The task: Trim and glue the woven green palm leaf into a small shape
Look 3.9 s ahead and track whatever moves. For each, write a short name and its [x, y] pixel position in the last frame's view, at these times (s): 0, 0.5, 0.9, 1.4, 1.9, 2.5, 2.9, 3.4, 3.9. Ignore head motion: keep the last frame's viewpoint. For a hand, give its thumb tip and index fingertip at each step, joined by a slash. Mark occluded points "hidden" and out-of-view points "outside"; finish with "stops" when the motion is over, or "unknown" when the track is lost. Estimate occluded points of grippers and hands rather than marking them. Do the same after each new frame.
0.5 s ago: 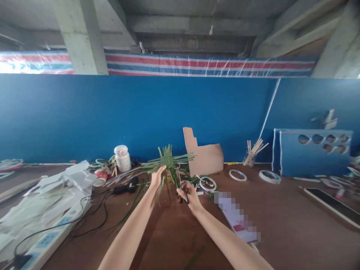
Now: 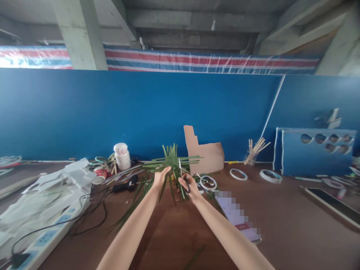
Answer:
woven green palm leaf: [172, 162] [174, 164] [175, 165] [175, 165] [176, 165] [177, 166] [177, 166] stops
left hand: [170, 167]/[170, 167] [174, 169]/[172, 170] [176, 168]/[173, 167] [177, 169]/[174, 168] [177, 169]/[175, 167] [178, 170]/[175, 167] stops

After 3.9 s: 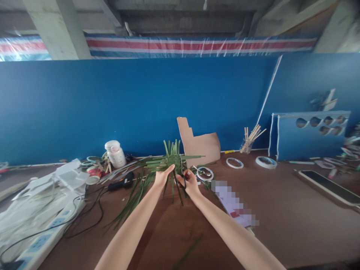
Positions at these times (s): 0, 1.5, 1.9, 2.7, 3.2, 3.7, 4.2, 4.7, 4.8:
woven green palm leaf: [174, 162] [175, 163] [159, 157] [164, 161] [169, 164] stops
black-handled scissors: [182, 174] [184, 174] [184, 174] [189, 167] stops
left hand: [174, 165]/[171, 162] [175, 166]/[172, 162] [158, 162]/[158, 161] [162, 165]/[163, 159] [167, 168]/[168, 162] [166, 168]/[167, 163] [165, 168]/[167, 162] [166, 169]/[167, 167] [166, 169]/[167, 167]
right hand: [177, 177]/[184, 177] [179, 175]/[186, 176] [181, 180]/[186, 176] [188, 173]/[193, 170] [189, 175]/[193, 169] stops

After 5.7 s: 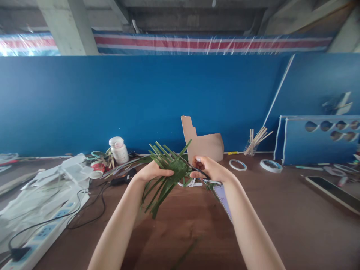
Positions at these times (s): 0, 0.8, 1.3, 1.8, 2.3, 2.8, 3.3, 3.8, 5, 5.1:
woven green palm leaf: [177, 169] [179, 173] [180, 168] [190, 152] [187, 153] [184, 153] [176, 157] [175, 159] [167, 154] [168, 155]
black-handled scissors: [193, 168] [192, 156] [192, 155] [207, 147] [206, 150] [202, 153] [194, 157] [192, 159] [200, 165] [199, 165]
left hand: [174, 173]/[176, 168] [177, 176]/[181, 169] [175, 169]/[178, 160] [181, 170]/[180, 181] [188, 159]/[186, 169] [182, 158]/[181, 165] [179, 156]/[179, 157] [179, 156]/[175, 152] [173, 153]/[169, 147] [174, 154]/[171, 148]
right hand: [190, 177]/[196, 169] [187, 169]/[192, 161] [186, 168]/[193, 160] [196, 151]/[205, 152] [195, 153]/[203, 153] [190, 156]/[198, 157] [181, 161]/[192, 162] [180, 163]/[190, 163] [199, 174]/[204, 167] [197, 175]/[203, 168]

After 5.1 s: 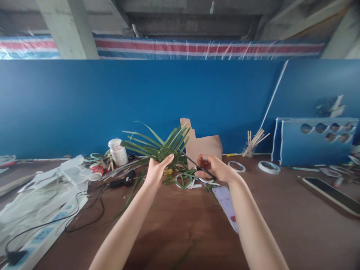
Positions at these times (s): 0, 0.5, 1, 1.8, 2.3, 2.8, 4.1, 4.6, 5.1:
woven green palm leaf: [168, 157] [173, 160] [173, 160] [174, 160] [176, 162] [174, 161] [175, 164] [178, 165] [179, 166]
left hand: [173, 156]/[171, 149] [179, 158]/[176, 153] [179, 159]/[175, 152] [179, 159]/[175, 154] [182, 160]/[179, 155] [178, 158]/[175, 153] [175, 156]/[174, 154] [179, 158]/[178, 156] [180, 159]/[179, 158]
right hand: [196, 176]/[202, 169] [194, 175]/[199, 168] [193, 175]/[200, 168] [193, 176]/[200, 169] [192, 175]/[199, 169] [191, 174]/[198, 169] [188, 176]/[195, 169] stops

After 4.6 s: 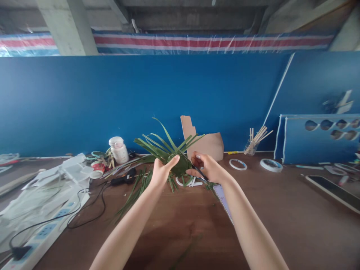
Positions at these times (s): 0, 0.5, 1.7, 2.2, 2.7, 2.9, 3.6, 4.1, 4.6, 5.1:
black-handled scissors: [194, 167] [195, 167] [197, 162] [193, 156] [194, 155] [197, 152] [206, 149] stops
left hand: [179, 156]/[178, 154] [181, 157]/[180, 156] [182, 159]/[180, 156] [187, 162]/[186, 158] [185, 161]/[183, 156] [184, 160]/[182, 156] [186, 162]/[184, 158] stops
right hand: [188, 173]/[196, 167] [188, 173]/[195, 166] [192, 172]/[199, 165] [189, 169]/[195, 160] [187, 167]/[195, 158] [187, 164]/[196, 156] [193, 156]/[205, 153] stops

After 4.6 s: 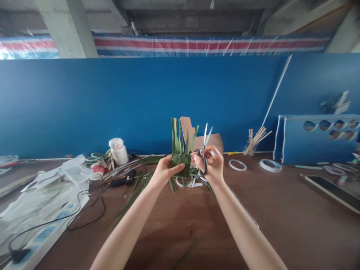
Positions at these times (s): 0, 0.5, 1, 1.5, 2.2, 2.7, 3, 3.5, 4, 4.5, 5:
woven green palm leaf: [180, 164] [180, 164] [179, 163] [178, 162] [179, 163] [178, 162] [177, 163] [178, 167] [180, 170] [181, 172] [182, 173]
black-handled scissors: [202, 151] [203, 151] [204, 151] [201, 150] [201, 150] [204, 150] [212, 161] [209, 170] [209, 172] stops
left hand: [187, 164]/[184, 160] [186, 164]/[184, 159] [185, 161]/[184, 158] [184, 162]/[171, 149] [186, 164]/[175, 152] [184, 162]/[171, 145] [181, 159]/[179, 154] [181, 160]/[181, 158] [184, 164]/[184, 163] [186, 166]/[187, 164] [187, 167]/[188, 164]
right hand: [192, 158]/[202, 155] [192, 158]/[202, 156] [193, 157]/[202, 156] [193, 157]/[201, 155] [193, 157]/[201, 155] [196, 156]/[205, 156] [210, 171]/[217, 166] [206, 178]/[212, 172] [208, 181]/[213, 174] stops

